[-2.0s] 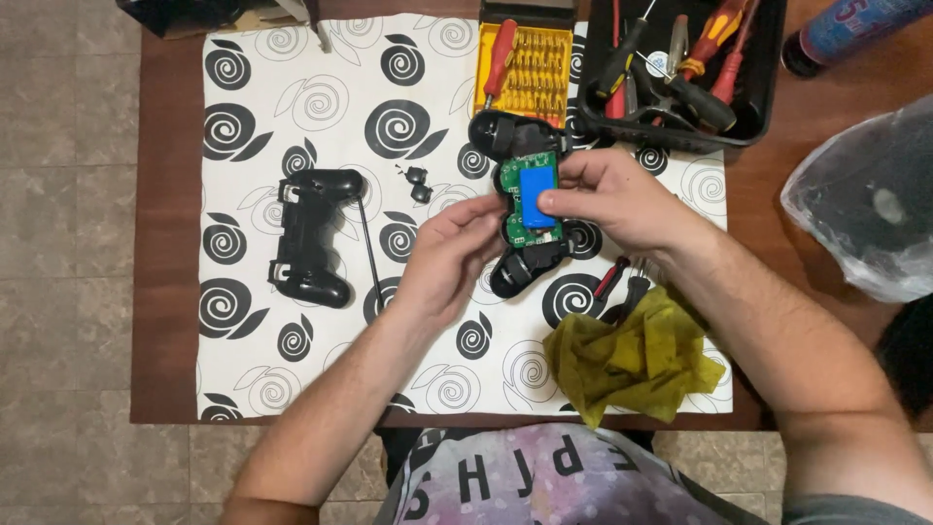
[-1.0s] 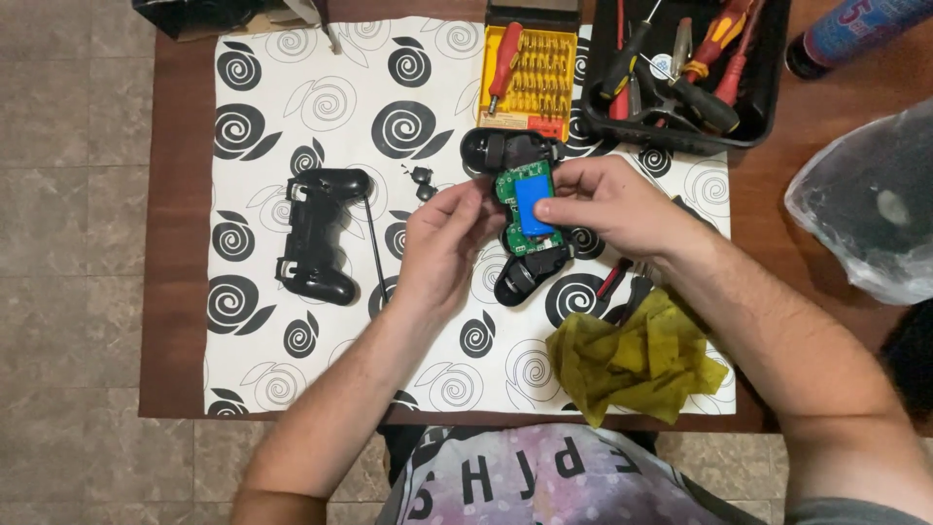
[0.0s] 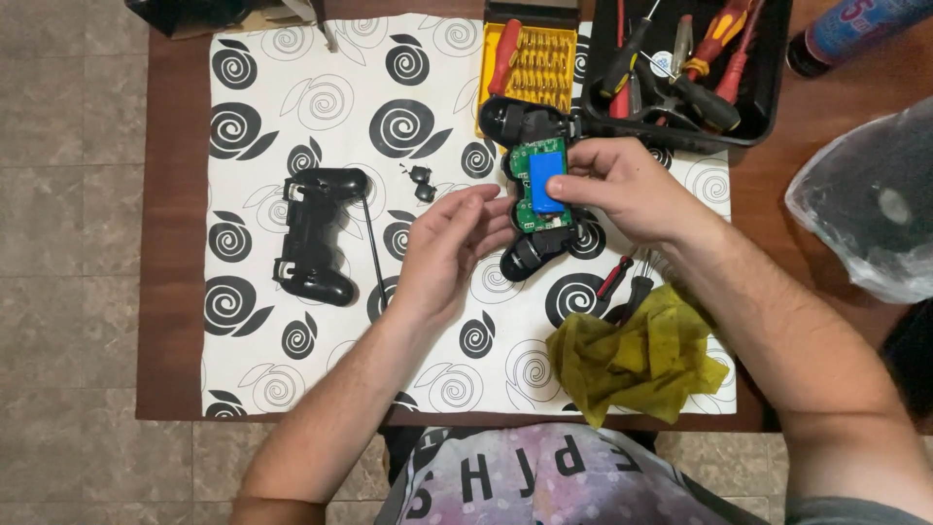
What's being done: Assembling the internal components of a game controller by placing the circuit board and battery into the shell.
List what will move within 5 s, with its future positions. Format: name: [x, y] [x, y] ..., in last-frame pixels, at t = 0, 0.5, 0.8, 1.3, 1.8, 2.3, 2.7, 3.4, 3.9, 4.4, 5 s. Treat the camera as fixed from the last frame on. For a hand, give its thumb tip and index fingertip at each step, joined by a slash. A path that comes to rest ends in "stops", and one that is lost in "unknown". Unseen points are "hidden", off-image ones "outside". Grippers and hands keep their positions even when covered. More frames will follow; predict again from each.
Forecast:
black controller half with green circuit board and blue battery: [541, 187] [548, 201] [552, 210] [552, 209] [549, 213] stops
left hand: [476, 195]/[495, 186] [408, 139]/[411, 127] [394, 156]/[407, 148] [410, 190]/[420, 180] [396, 166]/[405, 162] [365, 152]/[372, 148] [369, 167]/[372, 162] [389, 170]/[396, 176] [364, 165]/[371, 162] [404, 161]/[406, 169] [387, 165]/[396, 170]
right hand: [545, 189]/[540, 174] [552, 203]/[544, 190] [559, 213]/[549, 203] [559, 213]/[550, 202] [555, 218]/[546, 208] [554, 220]/[545, 208] [551, 219]/[544, 208] [549, 225]/[542, 214] [550, 222]/[543, 212] stops

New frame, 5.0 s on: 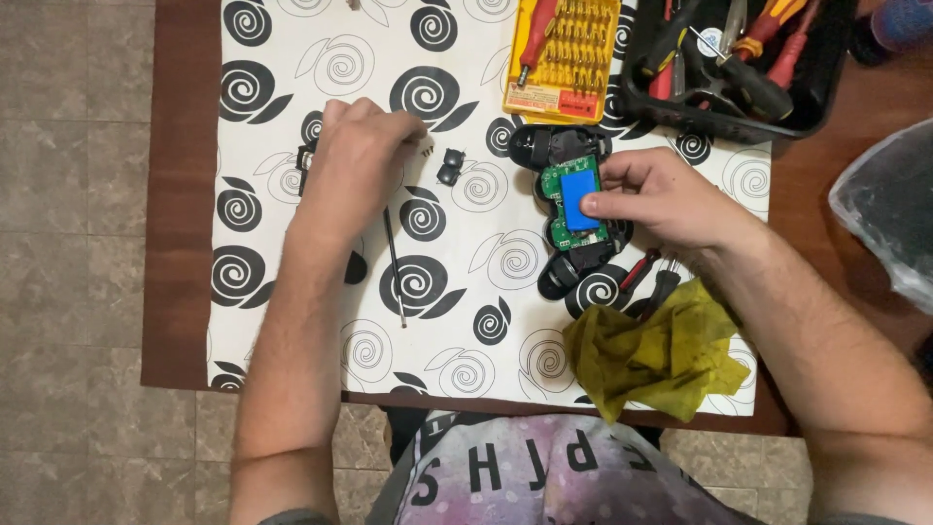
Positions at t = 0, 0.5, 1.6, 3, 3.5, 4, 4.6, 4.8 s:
tiny dark screw: [428, 151] [428, 151] [464, 169] hidden hidden hidden hidden hidden
left hand: [406, 140]/[416, 146] [418, 182]/[414, 169] [456, 169]/[457, 171] [542, 210]/[554, 216] [558, 209]/[552, 222] [544, 209]/[551, 211] [551, 209]/[552, 213] [554, 210]/[556, 210]
right hand: [584, 209]/[570, 196] [577, 213]/[570, 200] [564, 213]/[567, 207] [569, 207]/[566, 205] stops

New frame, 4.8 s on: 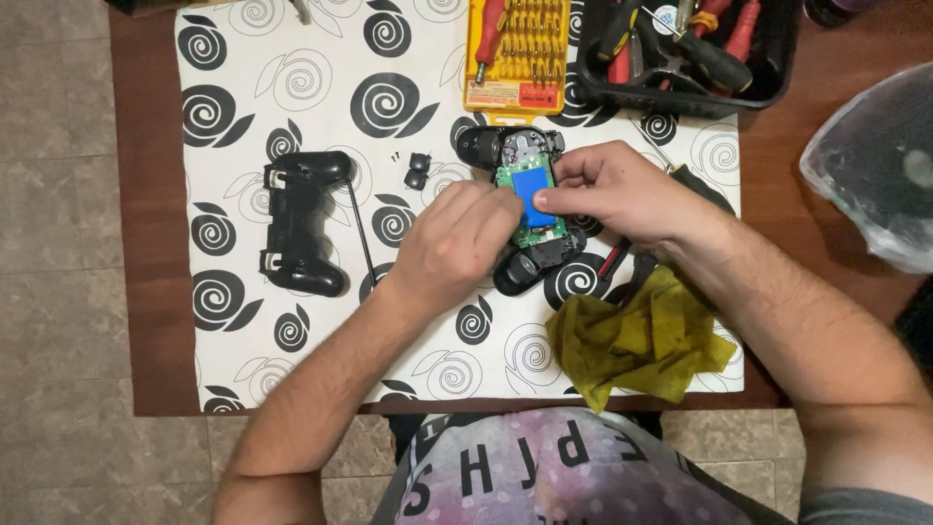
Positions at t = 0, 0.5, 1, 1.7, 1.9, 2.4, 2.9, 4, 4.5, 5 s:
black controller half with green circuit board and blue battery: [531, 200] [531, 199] [531, 199] [538, 197] [538, 193] [549, 198] [542, 206] [552, 210] [535, 230] [528, 228]
round silver vibration motor: hidden hidden hidden [489, 149] [487, 148] [497, 169] [490, 197] [488, 225] [471, 249] [459, 238]
left hand: [516, 206]/[519, 205] [524, 211]/[523, 209] [514, 210]/[521, 208] [470, 195]/[484, 182] [492, 202]/[514, 192] [515, 198]/[527, 197] [527, 210]/[536, 196] [494, 242]/[501, 238] [483, 262]/[451, 289] [471, 254]/[411, 261]
right hand: [537, 198]/[537, 196] [543, 196]/[544, 197] [529, 200]/[537, 205] [536, 199]/[543, 198] [550, 199]/[568, 190] [548, 212]/[579, 180] [549, 215]/[580, 216] [554, 217]/[556, 216] [535, 235]/[552, 232] [529, 228]/[563, 199]

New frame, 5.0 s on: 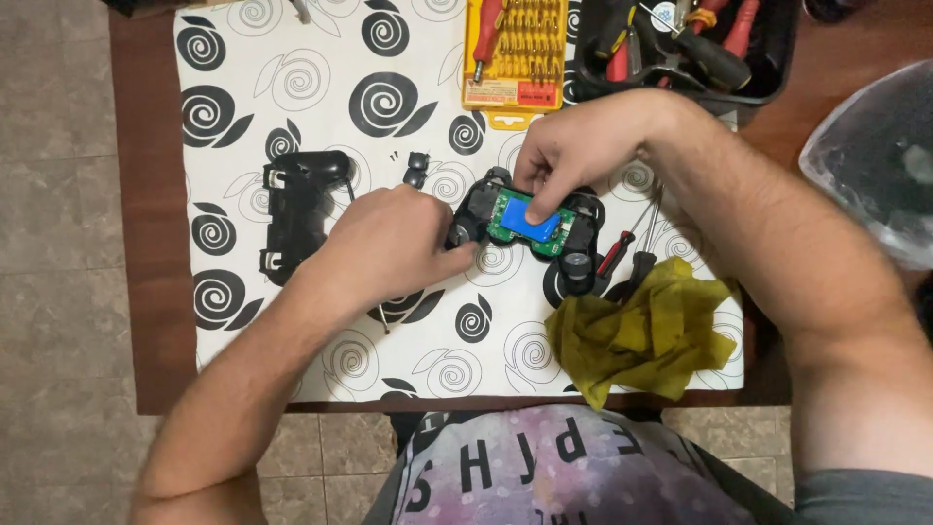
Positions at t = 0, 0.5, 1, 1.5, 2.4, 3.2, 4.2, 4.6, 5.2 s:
black controller half with green circuit board and blue battery: [529, 223] [531, 214] [531, 215] [532, 211] [535, 209] [530, 211] [544, 210] [536, 212] [536, 220]
round silver vibration motor: [461, 233] [463, 228] [464, 225] hidden hidden [470, 205] [468, 221] [456, 223] [448, 239]
tiny dark screw: hidden [408, 214] hidden hidden [507, 173] hidden hidden hidden hidden
left hand: [473, 249]/[413, 256] [416, 224]/[398, 230] [387, 196]/[428, 186] [481, 197]/[471, 189] [506, 184]/[472, 164] [514, 258]/[507, 237] [562, 236]/[537, 186] [537, 243]/[526, 188] [540, 254]/[530, 170]
right hand: [530, 223]/[564, 194] [533, 217]/[531, 195] [541, 209]/[530, 194] [535, 214]/[522, 189] [517, 181]/[512, 166] [533, 200]/[535, 197] [544, 190]/[548, 189] [546, 204]/[543, 196] [553, 213]/[541, 203]

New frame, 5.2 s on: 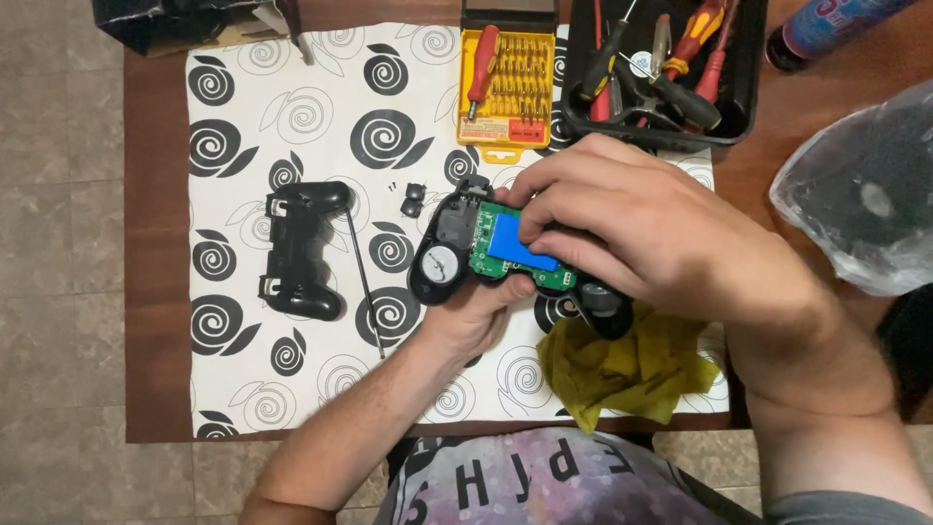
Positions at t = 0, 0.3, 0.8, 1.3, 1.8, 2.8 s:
black controller half with green circuit board and blue battery: [522, 248] [516, 241] [505, 243] [498, 234] [498, 229] [483, 285]
round silver vibration motor: [440, 265] [451, 268] [447, 280] [444, 284] [464, 289] [455, 343]
left hand: [527, 280]/[517, 201] [533, 279]/[509, 203] [537, 277]/[503, 205] [522, 271]/[476, 197] [517, 260]/[465, 198] [523, 312]/[492, 271]
right hand: [537, 243]/[526, 233] [533, 254]/[528, 238] [525, 251]/[521, 258] [518, 265]/[510, 255] [500, 252]/[512, 244] [512, 293]/[512, 281]

